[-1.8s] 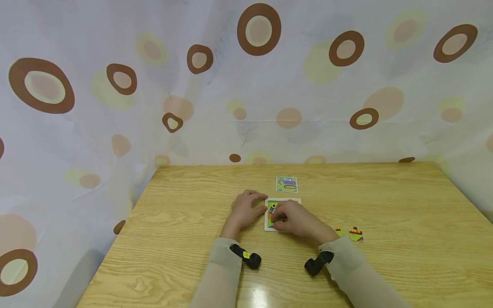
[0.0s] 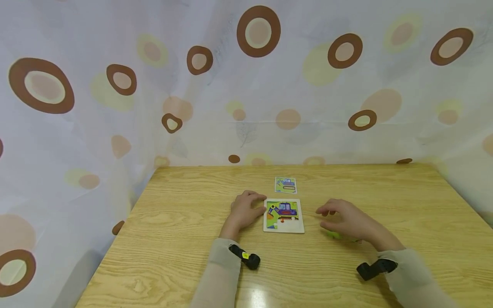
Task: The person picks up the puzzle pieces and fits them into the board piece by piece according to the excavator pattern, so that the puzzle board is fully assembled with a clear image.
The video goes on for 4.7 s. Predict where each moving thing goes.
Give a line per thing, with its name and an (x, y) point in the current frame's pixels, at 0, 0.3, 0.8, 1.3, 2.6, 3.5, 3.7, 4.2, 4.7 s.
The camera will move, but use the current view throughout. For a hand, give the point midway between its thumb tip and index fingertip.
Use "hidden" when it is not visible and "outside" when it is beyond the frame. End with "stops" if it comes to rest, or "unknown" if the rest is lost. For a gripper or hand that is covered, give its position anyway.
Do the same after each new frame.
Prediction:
green puzzle edge piece with excavator track tip: (334, 234) (334, 234) (335, 232) (336, 233) (307, 219) (283, 223) stops
right hand: (321, 216) (327, 221) (332, 227) (332, 228) (308, 217) (286, 222) stops

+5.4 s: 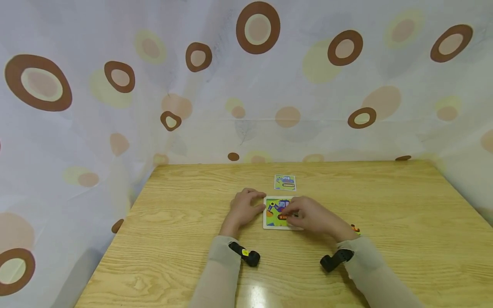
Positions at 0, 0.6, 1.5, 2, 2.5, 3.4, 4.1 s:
green puzzle corner piece with orange excavator track: (355, 230) (355, 230) (355, 230) (355, 230) (354, 230) (336, 220) (301, 218)
right hand: (288, 216) (309, 211) (340, 218) (349, 223) (351, 226) (334, 218) (303, 216)

